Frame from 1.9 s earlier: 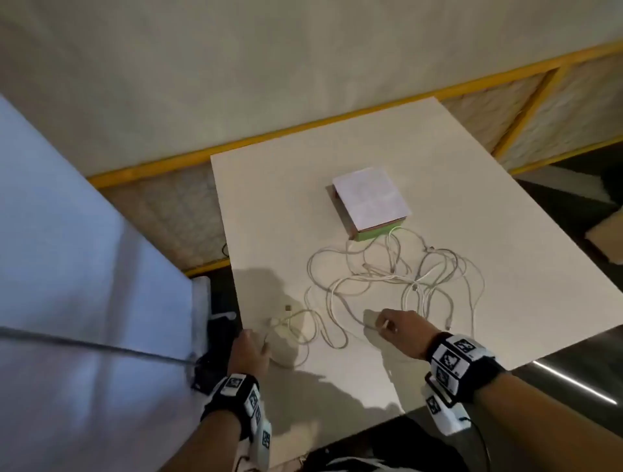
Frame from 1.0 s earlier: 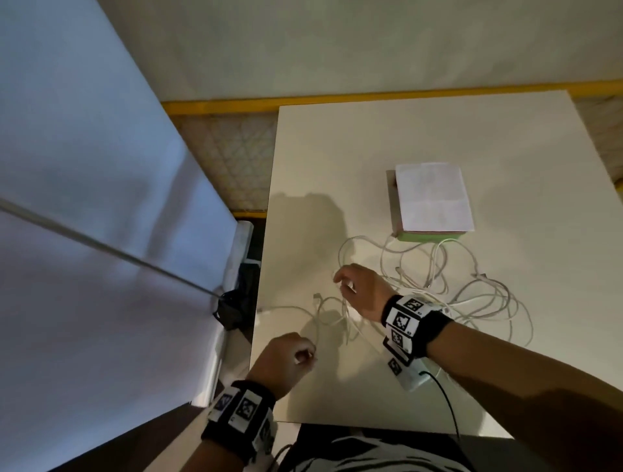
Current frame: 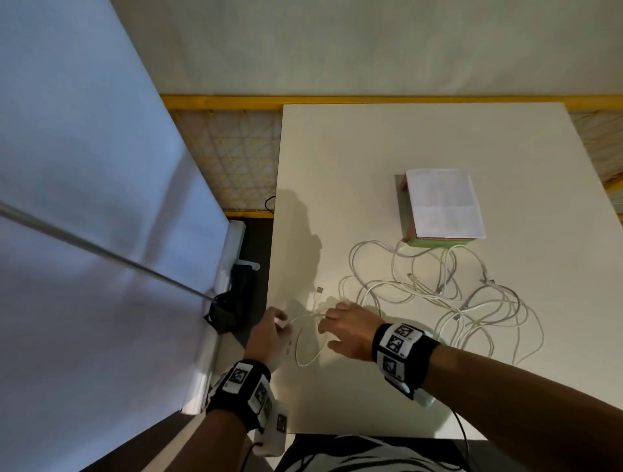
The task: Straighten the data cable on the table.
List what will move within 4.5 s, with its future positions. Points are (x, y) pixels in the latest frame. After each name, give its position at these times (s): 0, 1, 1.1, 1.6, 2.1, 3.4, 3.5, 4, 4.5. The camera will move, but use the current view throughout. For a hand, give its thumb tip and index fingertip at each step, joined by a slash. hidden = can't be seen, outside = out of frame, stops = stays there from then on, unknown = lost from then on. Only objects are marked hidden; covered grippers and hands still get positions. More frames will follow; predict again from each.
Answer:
bunch of white data cables: (419, 294) (439, 317) (449, 307) (465, 311) (419, 309) (451, 308) (447, 310) (429, 313) (432, 310)
left hand: (288, 325)/(287, 323) (337, 279)/(342, 296) (349, 275)/(359, 287) (343, 258)/(356, 274) (212, 157)/(228, 184) (450, 293)/(430, 295) (436, 269)/(430, 291) (382, 211)/(388, 229) (423, 266)/(413, 282)
right hand: (333, 340)/(324, 327) (412, 297)/(401, 294) (397, 298)/(386, 292) (364, 322)/(360, 304) (392, 291)/(400, 299) (439, 180)/(430, 229) (448, 189)/(441, 219) (404, 289)/(401, 287) (427, 245)/(428, 242)

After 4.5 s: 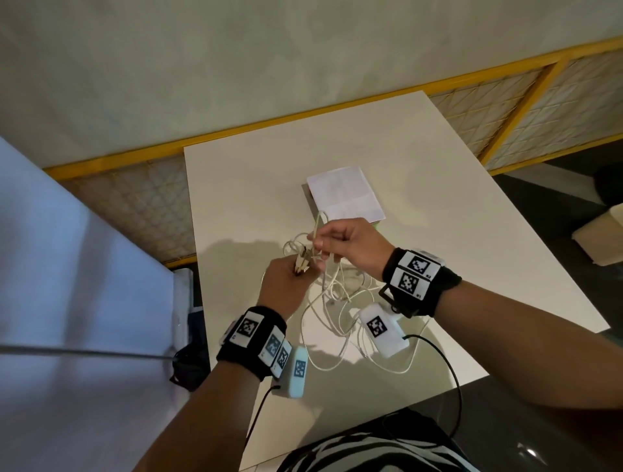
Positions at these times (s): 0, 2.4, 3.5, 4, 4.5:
bunch of white data cables: (336, 297) (309, 298) (316, 300) (308, 307) (311, 298)
left hand: (322, 260)/(316, 278) (13, 285)/(28, 309) (262, 244)/(275, 254) (243, 249)/(257, 257) (290, 258)/(292, 274)
right hand: (314, 241)/(312, 239) (305, 269)/(319, 278) (356, 282)/(319, 253) (297, 287)/(301, 285) (261, 229)/(268, 231)

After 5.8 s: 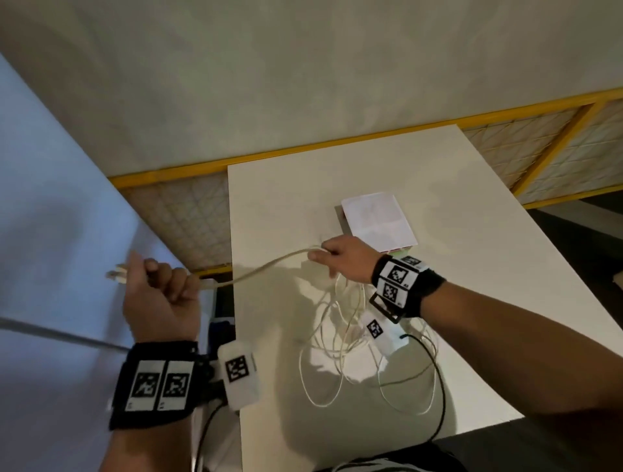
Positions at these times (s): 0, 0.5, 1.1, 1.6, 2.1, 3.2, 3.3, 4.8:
bunch of white data cables: (341, 321) (351, 311) (338, 299) (353, 283) (356, 280) (351, 298) (349, 297) (345, 308)
left hand: (137, 251)/(152, 274) (194, 251)/(202, 272) (308, 222)/(323, 235) (239, 141)/(265, 155) (183, 127)/(208, 138) (281, 232)/(295, 236) (284, 245)/(296, 248) (303, 213)/(326, 233)
right hand: (309, 252)/(333, 266) (337, 235)/(358, 259) (331, 268)/(335, 269) (374, 271)/(375, 261) (405, 258)/(393, 254) (395, 299)/(409, 307) (389, 286)/(388, 282) (325, 255)/(334, 237)

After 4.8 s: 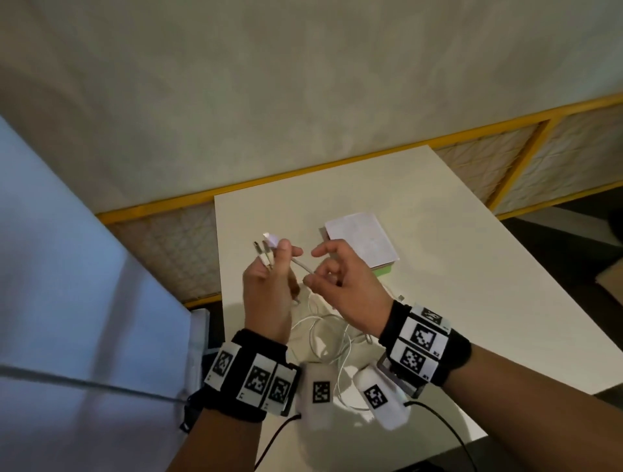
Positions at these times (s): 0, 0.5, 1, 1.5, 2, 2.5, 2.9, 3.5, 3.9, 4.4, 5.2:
bunch of white data cables: (326, 326) (336, 323) (343, 318) (338, 302) (320, 282) (331, 276) (355, 297) (300, 296) (292, 304) (331, 305) (350, 325)
left hand: (281, 239)/(304, 256) (100, 219)/(123, 255) (316, 243)/(300, 245) (314, 246)/(325, 266) (217, 175)/(227, 211) (219, 159)/(241, 203) (298, 238)/(299, 260) (201, 226)/(219, 250) (200, 240)/(216, 262) (284, 238)/(286, 264) (291, 285)/(296, 300)
right hand: (305, 277)/(312, 259) (366, 321)/(370, 325) (329, 238)/(321, 237) (352, 276)/(345, 263) (351, 325)/(347, 302) (401, 339)/(379, 322) (410, 300)/(413, 302) (318, 349)/(311, 334) (356, 360)/(345, 356) (376, 332)/(368, 325) (399, 303)/(397, 309)

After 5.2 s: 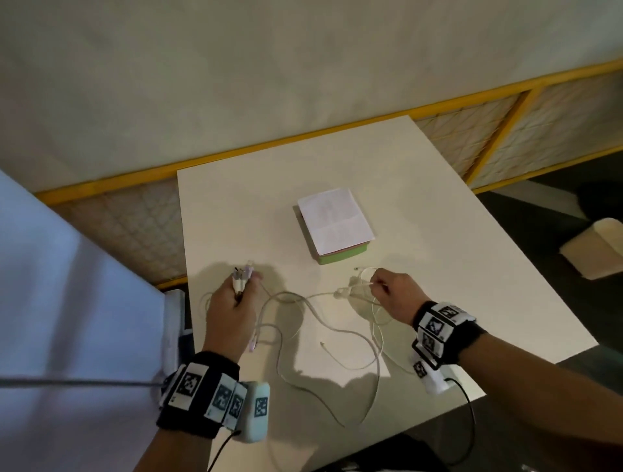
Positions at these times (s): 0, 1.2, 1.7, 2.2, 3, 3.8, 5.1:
bunch of white data cables: (321, 311) (312, 308) (288, 282) (297, 304) (304, 297) (310, 318) (326, 317)
left hand: (254, 272)/(261, 288) (235, 248)/(252, 258) unknown
right hand: (372, 286)/(371, 292) (328, 301)/(331, 309) (385, 274)/(390, 282) (369, 237)/(377, 246) (363, 238)/(369, 252) (429, 338)/(432, 333) (353, 275)/(339, 269)

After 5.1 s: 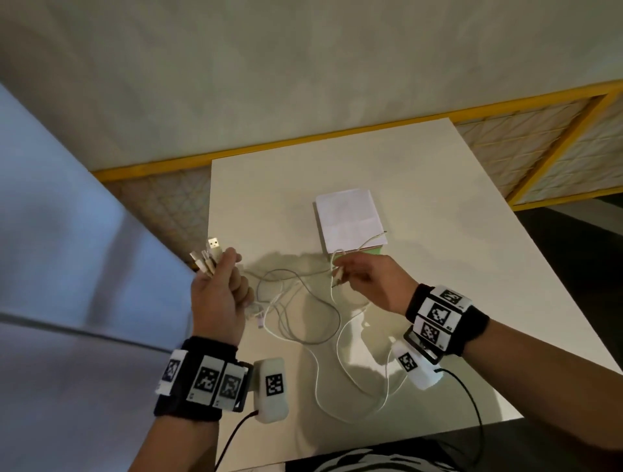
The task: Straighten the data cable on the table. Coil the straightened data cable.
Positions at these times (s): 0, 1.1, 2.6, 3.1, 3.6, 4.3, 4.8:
bunch of white data cables: (311, 311) (209, 296) (248, 298) (248, 279) (246, 287) (260, 270) (276, 268)
left hand: (233, 252)/(237, 264) (177, 221)/(196, 259) (197, 243)/(197, 271) (171, 221)/(202, 223) (209, 240)/(218, 273) (203, 223)/(220, 230) (264, 246)/(274, 263)
right hand: (349, 275)/(335, 268) (201, 281)/(207, 251) (251, 302)/(269, 315) (261, 290)/(283, 307) (246, 291)/(268, 303) (289, 272)/(309, 292) (280, 272)/(298, 277)

